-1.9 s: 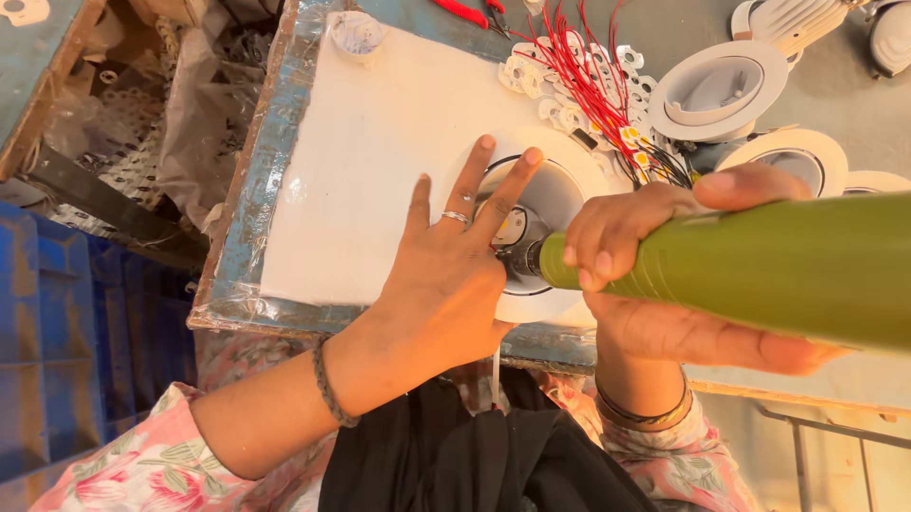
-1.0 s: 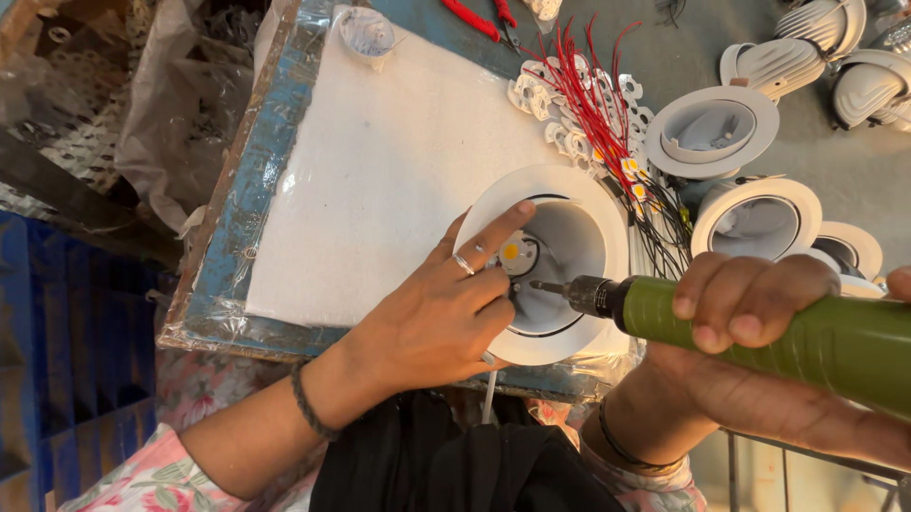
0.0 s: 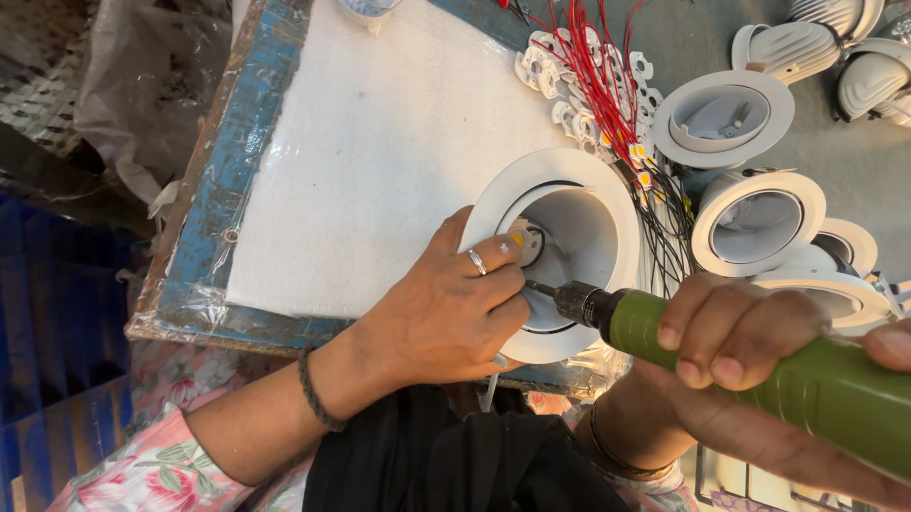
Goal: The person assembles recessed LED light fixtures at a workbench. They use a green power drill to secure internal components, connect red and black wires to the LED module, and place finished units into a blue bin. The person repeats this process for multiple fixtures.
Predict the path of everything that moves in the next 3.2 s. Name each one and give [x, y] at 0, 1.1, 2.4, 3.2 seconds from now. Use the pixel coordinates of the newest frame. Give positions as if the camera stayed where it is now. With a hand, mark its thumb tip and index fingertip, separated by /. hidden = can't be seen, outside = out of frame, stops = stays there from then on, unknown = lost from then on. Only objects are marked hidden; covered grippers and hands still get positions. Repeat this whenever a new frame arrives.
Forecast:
green power drill: [754, 367] [666, 378] hidden hidden
left hand: [520, 359]/[500, 317] [508, 332]/[494, 320] [536, 368]/[526, 321] [569, 372]/[562, 285]
right hand: outside/[862, 342] [747, 443]/[718, 440] [552, 300]/[555, 250] [567, 316]/[563, 270]

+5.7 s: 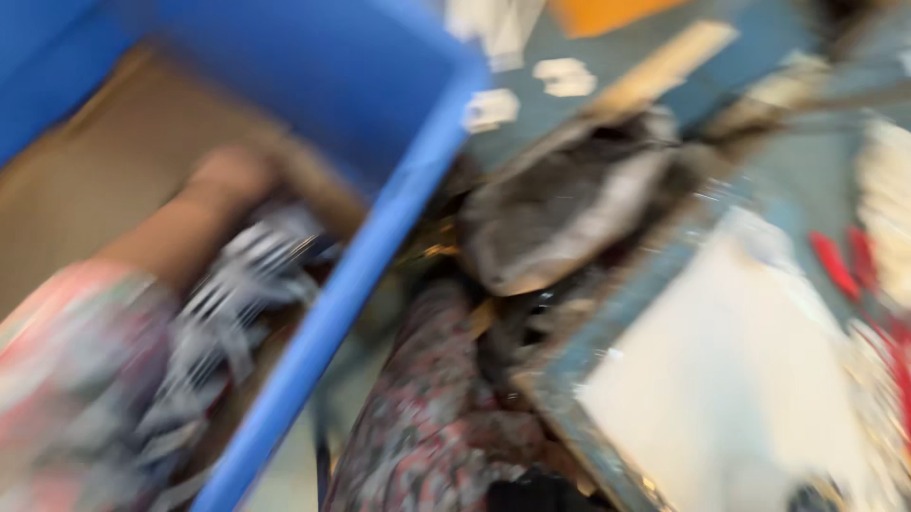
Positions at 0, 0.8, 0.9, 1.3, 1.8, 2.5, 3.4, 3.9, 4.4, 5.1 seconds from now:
white recessed light fixture: outside outside outside outside outside outside [910, 440] outside outside outside
left hand: [317, 158]/[302, 139] [549, 164]/[548, 123] [572, 165]/[572, 120] [725, 273]/[782, 212] outside [871, 442]/outside [834, 413]/outside [839, 403]/outside [837, 404]/outside [848, 434]/outside

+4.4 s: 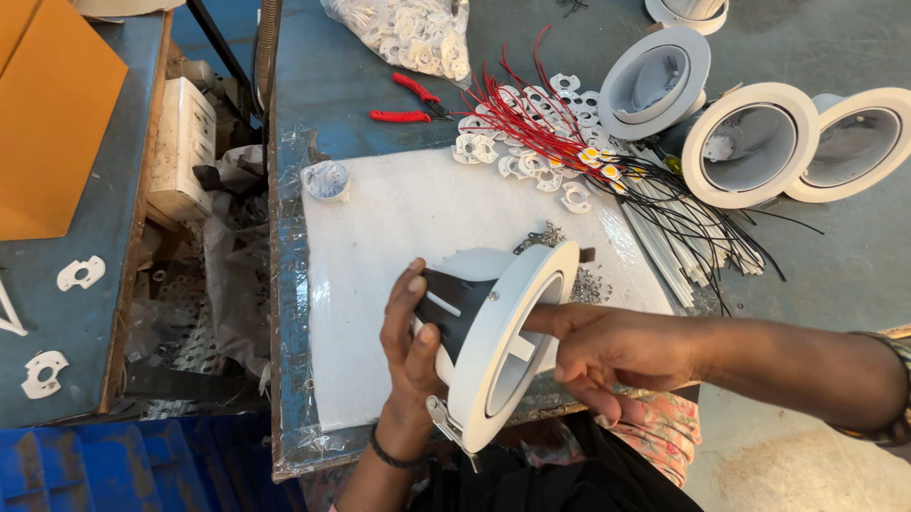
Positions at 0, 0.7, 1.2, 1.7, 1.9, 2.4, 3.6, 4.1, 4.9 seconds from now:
white recessed light fixture: [498, 341] [511, 335] [519, 226] [526, 256] [521, 241] [529, 301] [512, 313] stops
left hand: [488, 322]/[435, 322] [505, 338]/[443, 300] [526, 285]/[516, 233] [501, 254]/[511, 238] [515, 278]/[503, 233] [503, 343]/[495, 298] [382, 257]/[374, 259] [459, 220]/[447, 217] [520, 178]/[531, 165]
right hand: [570, 367]/[509, 343] [605, 359]/[555, 292] [598, 250]/[592, 170] [582, 227]/[579, 167] [622, 255]/[582, 184] [596, 359]/[586, 306] [611, 200]/[613, 197] [614, 191]/[619, 188] [594, 181]/[602, 182]

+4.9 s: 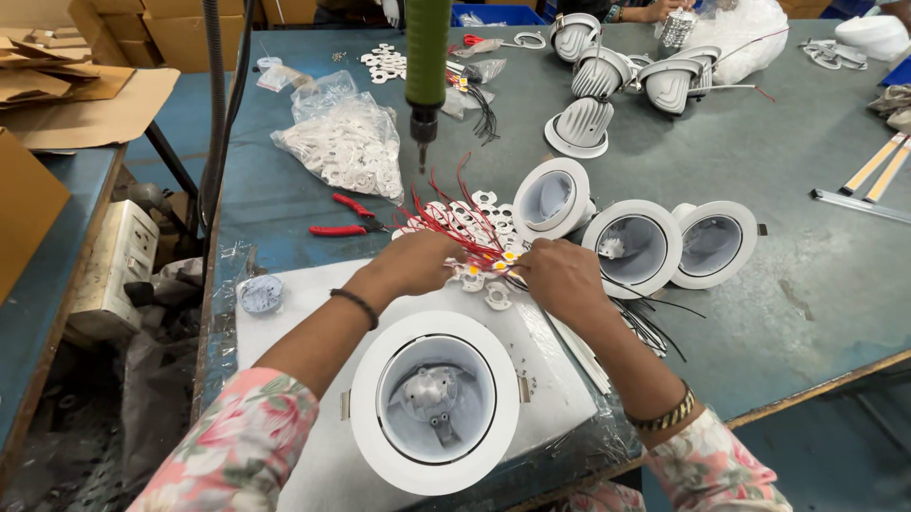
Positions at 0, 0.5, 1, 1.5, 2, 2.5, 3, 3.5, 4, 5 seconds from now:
LED chip with red and black wires: hidden [475, 276] [430, 271] [360, 263] [430, 282] [376, 276] [205, 291] [193, 295] [197, 292] [200, 291]
white plastic LED holder plate: hidden hidden hidden [504, 290] [434, 289] [382, 281] [207, 290] [193, 295] [197, 292] [200, 291]
left hand: [452, 273]/[462, 262] [460, 283]/[462, 274] [379, 192]/[383, 194] [352, 270]/[364, 270] [420, 287]/[420, 288] [363, 283]/[368, 291] [199, 301]/[212, 307] [187, 305]/[202, 306] [192, 301]/[208, 304] [195, 300]/[211, 303]
right hand: [516, 272]/[523, 272] [534, 268]/[527, 260] [556, 251]/[563, 236] [501, 298]/[517, 299] [447, 287]/[444, 291] [392, 286]/[390, 290] [305, 299]/[293, 279] [292, 298]/[292, 290] [278, 287]/[278, 287] [303, 298]/[309, 294]

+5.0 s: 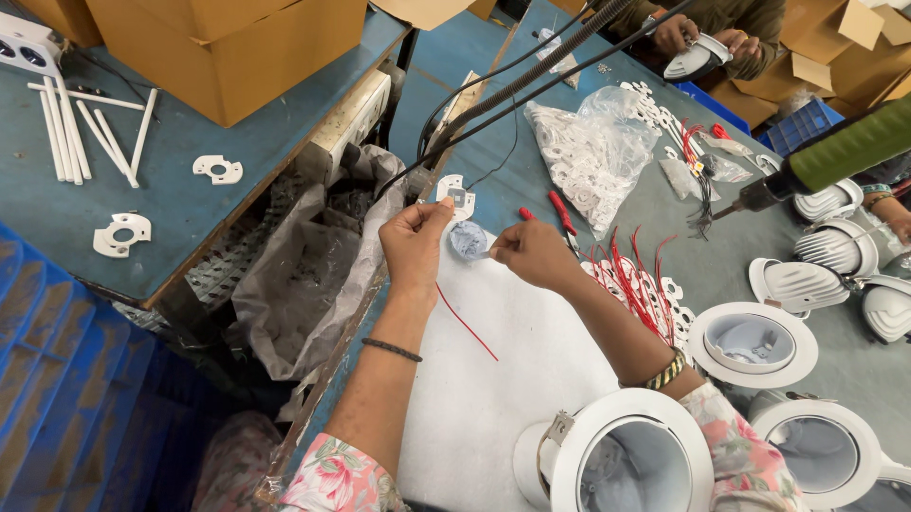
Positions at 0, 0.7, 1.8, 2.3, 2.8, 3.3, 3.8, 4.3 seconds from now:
LED chip with red and black wires: [455, 196] [445, 201] [489, 224] [490, 228] [493, 222] [492, 221] [480, 220] [465, 190]
white plastic LED holder plate: [455, 196] [447, 202] [490, 224] [490, 228] [493, 222] [492, 223] [480, 220] [465, 190]
thin paste applicator stick: [485, 253] [489, 223] [501, 228] [506, 229] [513, 221] [518, 221] [511, 224] [489, 242]
left hand: [449, 201]/[453, 212] [442, 207]/[440, 218] [482, 230]/[484, 237] [481, 232]/[483, 243] [482, 228]/[483, 238] [482, 227]/[483, 234] [468, 220]/[466, 223] [456, 197]/[454, 198]
right hand: [495, 254]/[497, 253] [508, 234]/[501, 229] [515, 239]/[513, 226] [525, 240]/[519, 228] [537, 231]/[531, 223] [534, 229]/[534, 220] [530, 231]/[524, 227] [501, 252]/[498, 244]

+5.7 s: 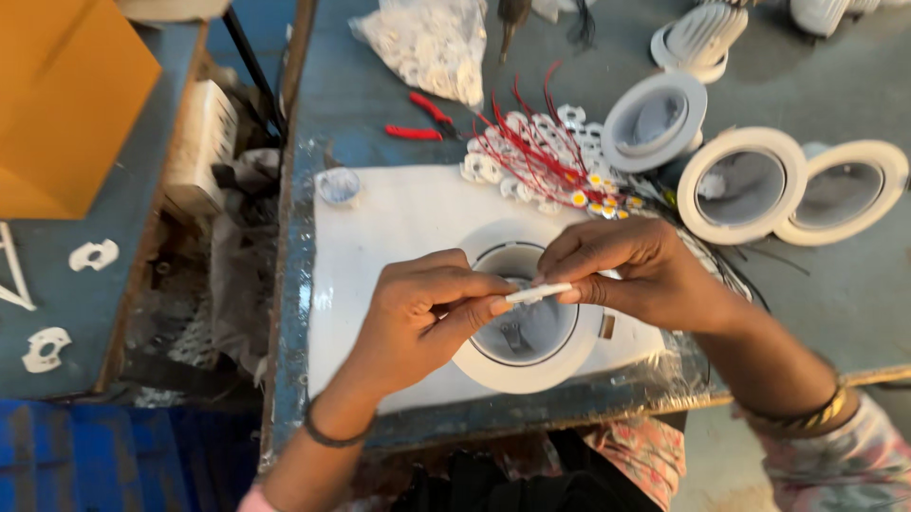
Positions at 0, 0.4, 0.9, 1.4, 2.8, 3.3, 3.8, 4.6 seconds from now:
LED chip with red and black wires: [532, 296] [503, 305] [496, 293] [500, 298] [503, 289] [500, 292] stops
white plastic LED holder plate: [538, 294] [507, 309] [496, 293] [503, 299] [508, 288] [505, 291] stops
left hand: [503, 305]/[504, 291] [508, 363]/[475, 347] [542, 444]/[468, 360] [550, 416]/[497, 317] [555, 405]/[503, 307] [558, 395]/[496, 319] [545, 396]/[495, 315] [524, 392]/[488, 325]
right hand: [564, 300]/[546, 286] [551, 320]/[523, 306] [544, 306]/[556, 300] [548, 311]/[553, 300] [730, 299]/[728, 281] [663, 289]/[659, 268] [620, 294]/[620, 287] [605, 288]/[604, 281]

